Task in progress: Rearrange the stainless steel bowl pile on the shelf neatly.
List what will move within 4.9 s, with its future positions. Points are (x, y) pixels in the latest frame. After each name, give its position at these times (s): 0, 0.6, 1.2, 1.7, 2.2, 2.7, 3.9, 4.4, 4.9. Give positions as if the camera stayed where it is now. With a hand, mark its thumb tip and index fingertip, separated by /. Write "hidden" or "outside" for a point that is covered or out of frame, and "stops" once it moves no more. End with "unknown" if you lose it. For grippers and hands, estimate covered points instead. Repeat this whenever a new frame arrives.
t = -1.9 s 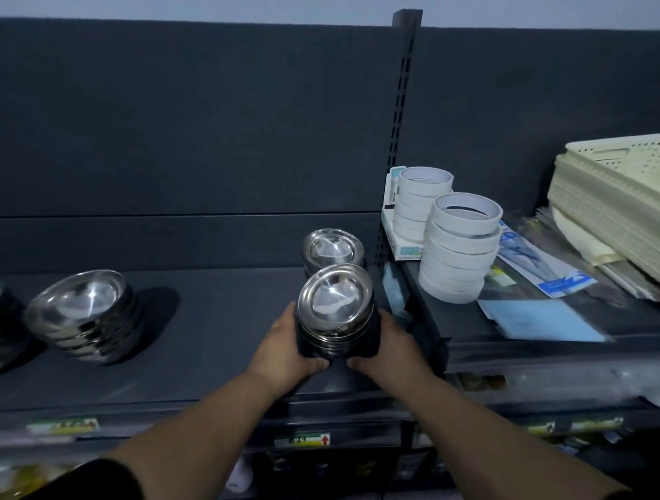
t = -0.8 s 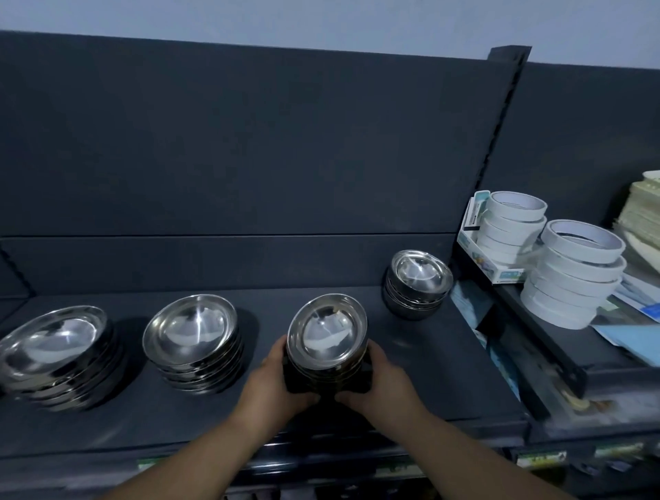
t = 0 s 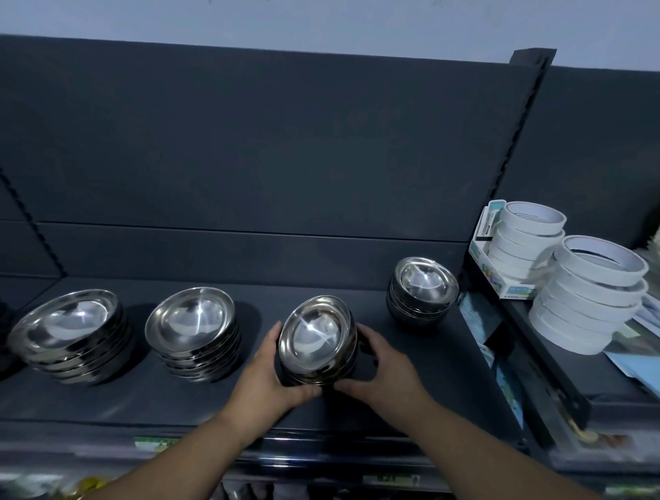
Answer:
left hand: (323, 390)/(288, 317) (321, 381)/(283, 300) (322, 395)/(289, 340) (311, 395)/(287, 333) (315, 379)/(283, 313) (319, 379)/(283, 315) (310, 386)/(283, 311) (328, 328)/(307, 271) (395, 301)/(390, 246)
right hand: (333, 391)/(348, 323) (338, 379)/(351, 313) (343, 390)/(347, 335) (337, 391)/(352, 335) (329, 376)/(352, 311) (333, 391)/(346, 324) (335, 388)/(345, 329) (377, 363)/(407, 320) (424, 344)/(450, 313)

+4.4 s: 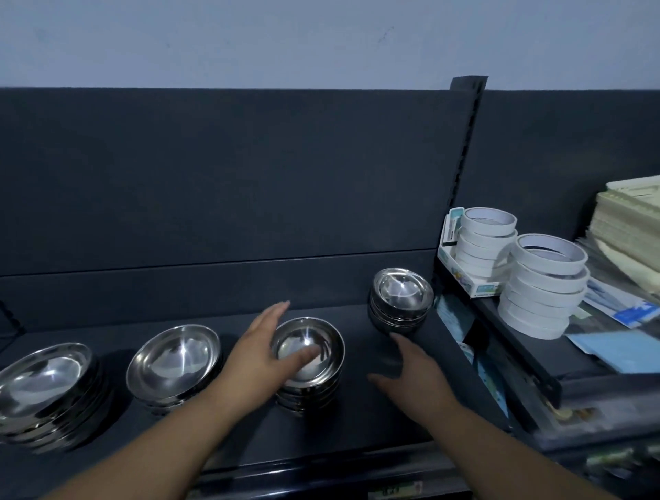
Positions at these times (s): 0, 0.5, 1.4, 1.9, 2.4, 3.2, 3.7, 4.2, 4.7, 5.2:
stack of steel bowls: (400, 301) (400, 301) (402, 295) (415, 299) (423, 327) (421, 361) stops
left hand: (318, 351)/(290, 296) (377, 313)/(365, 261) (387, 311)/(385, 274) (400, 324)/(392, 267) (413, 351)/(385, 287) (428, 404)/(379, 338) (426, 406)/(380, 349) (441, 408)/(375, 343) (425, 399)/(374, 335) (426, 396)/(375, 333)
right hand: (368, 377)/(390, 330) (409, 351)/(428, 317) (400, 325)/(432, 278) (407, 321)/(444, 274) (420, 364)/(447, 294) (433, 412)/(435, 334) (437, 408)/(438, 339) (439, 407)/(446, 329) (441, 400)/(443, 333) (441, 398)/(443, 332)

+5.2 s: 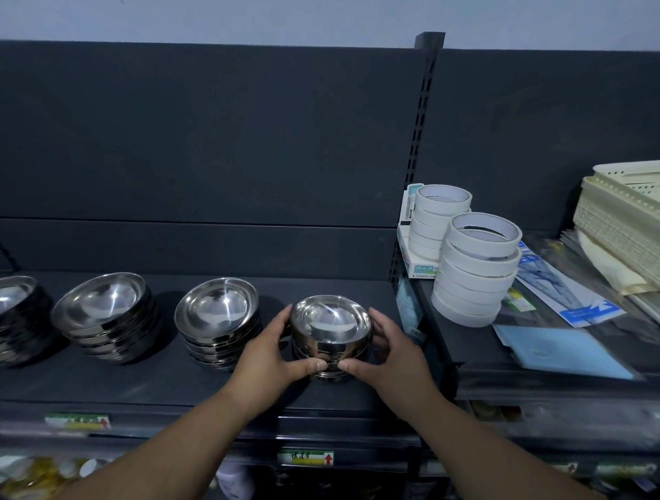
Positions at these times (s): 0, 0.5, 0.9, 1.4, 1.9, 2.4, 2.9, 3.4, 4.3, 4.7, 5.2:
left hand: (324, 366)/(293, 300) (324, 369)/(294, 301) (328, 363)/(291, 297) (328, 365)/(293, 299) (321, 367)/(296, 308) (331, 362)/(299, 299) (332, 365)/(301, 303) (327, 362)/(298, 299) (328, 371)/(298, 319) (319, 358)/(299, 307) (318, 360)/(298, 309)
right hand: (339, 370)/(364, 308) (340, 370)/(363, 309) (340, 364)/(359, 309) (342, 363)/(364, 304) (350, 383)/(364, 321) (345, 381)/(362, 315) (344, 376)/(362, 315) (346, 365)/(363, 320) (337, 381)/(358, 327) (332, 371)/(353, 324) (333, 374)/(352, 326)

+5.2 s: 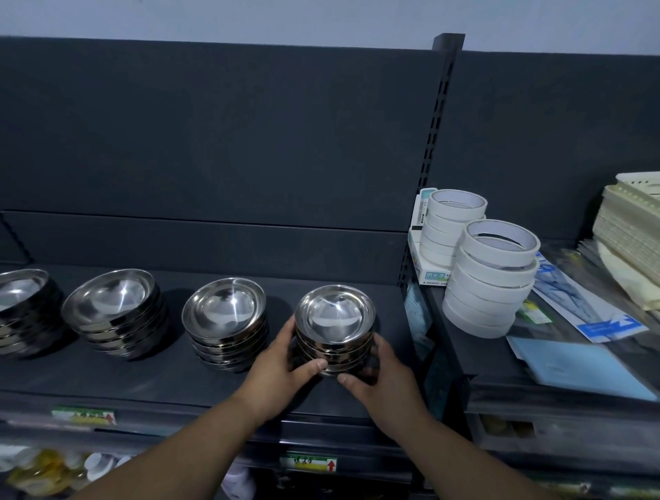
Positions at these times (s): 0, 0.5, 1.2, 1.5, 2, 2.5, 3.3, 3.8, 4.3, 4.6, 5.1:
stack of steel bowls: (29, 312) (29, 312) (29, 312) (29, 312) (29, 312) (29, 312) (29, 312) (29, 312) (38, 310) (19, 307) (6, 305)
left hand: (324, 365)/(306, 311) (288, 403)/(280, 361) (78, 371)/(44, 328) (105, 357)/(58, 311) (125, 350)/(94, 298) (130, 346)/(96, 300) (40, 384)/(44, 356) outside outside outside outside
right hand: (340, 380)/(360, 331) (327, 407)/(344, 382) (180, 392)/(239, 350) (181, 373)/(244, 338) (196, 365)/(274, 314) (202, 354)/(272, 311) (99, 384)/(129, 368) outside/(64, 312) outside/(61, 299) outside/(49, 292) outside

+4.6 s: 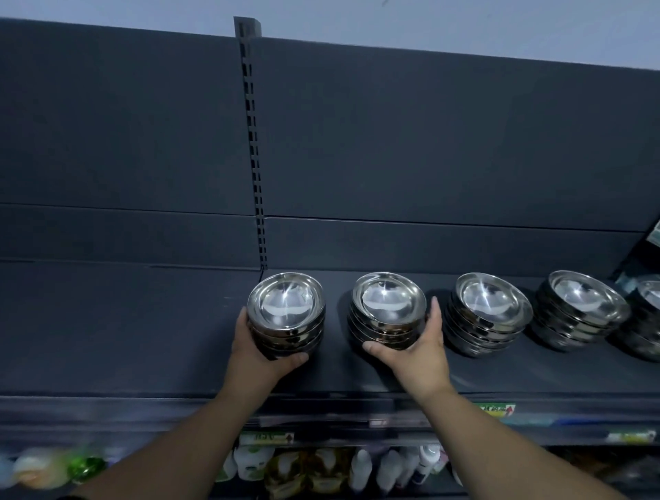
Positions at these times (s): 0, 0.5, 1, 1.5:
left hand: (308, 359)/(256, 306) (312, 355)/(255, 293) stops
right hand: (365, 347)/(431, 297) (376, 330)/(374, 323) (370, 331)/(381, 303) (364, 328)/(408, 283)

